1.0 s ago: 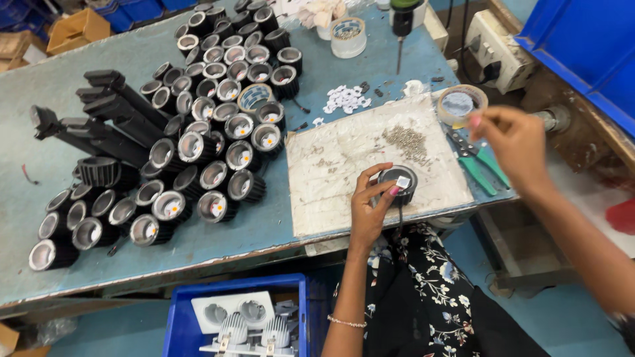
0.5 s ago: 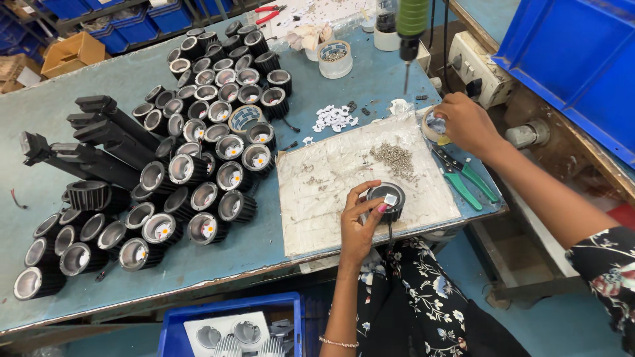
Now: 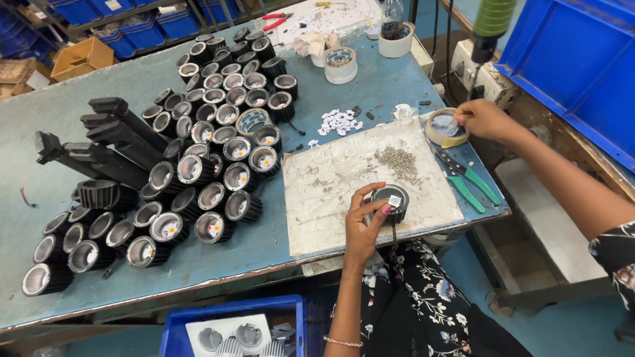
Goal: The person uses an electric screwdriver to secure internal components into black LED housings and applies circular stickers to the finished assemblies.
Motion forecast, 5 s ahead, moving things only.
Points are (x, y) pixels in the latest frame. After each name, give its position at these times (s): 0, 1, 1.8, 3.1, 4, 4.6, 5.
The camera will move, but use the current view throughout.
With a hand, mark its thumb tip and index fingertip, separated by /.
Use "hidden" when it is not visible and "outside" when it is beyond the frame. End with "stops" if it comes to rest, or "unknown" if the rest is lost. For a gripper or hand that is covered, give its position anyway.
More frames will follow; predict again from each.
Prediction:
black round LED housing: (390, 203) (392, 206) (392, 207) (391, 207) (390, 203) (400, 229) (399, 230)
small white square LED chip: (395, 200) (399, 203) (400, 205) (398, 204) (393, 199) (405, 232) (403, 229)
thin paste applicator stick: (454, 121) (421, 188) (411, 207) (411, 211) hidden hidden hidden
left hand: (390, 208)/(392, 202) (393, 212)/(395, 205) (394, 213)/(396, 204) (393, 211)/(395, 205) (401, 218)/(392, 205) (414, 246)/(385, 227) (416, 249)/(390, 229)
right hand: (455, 118)/(455, 119) (435, 193)/(431, 184) (436, 211)/(419, 203) (430, 216)/(422, 209) (451, 156)/(450, 150) (417, 238)/(414, 236) (410, 226)/(415, 228)

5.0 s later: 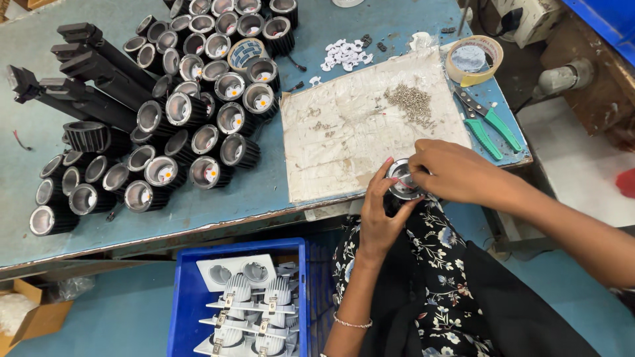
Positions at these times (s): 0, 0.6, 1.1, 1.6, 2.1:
right hand: (416, 176)/(421, 178) (415, 176)/(421, 173) (412, 176)/(410, 170) (434, 196)/(411, 178) (429, 198)/(410, 177)

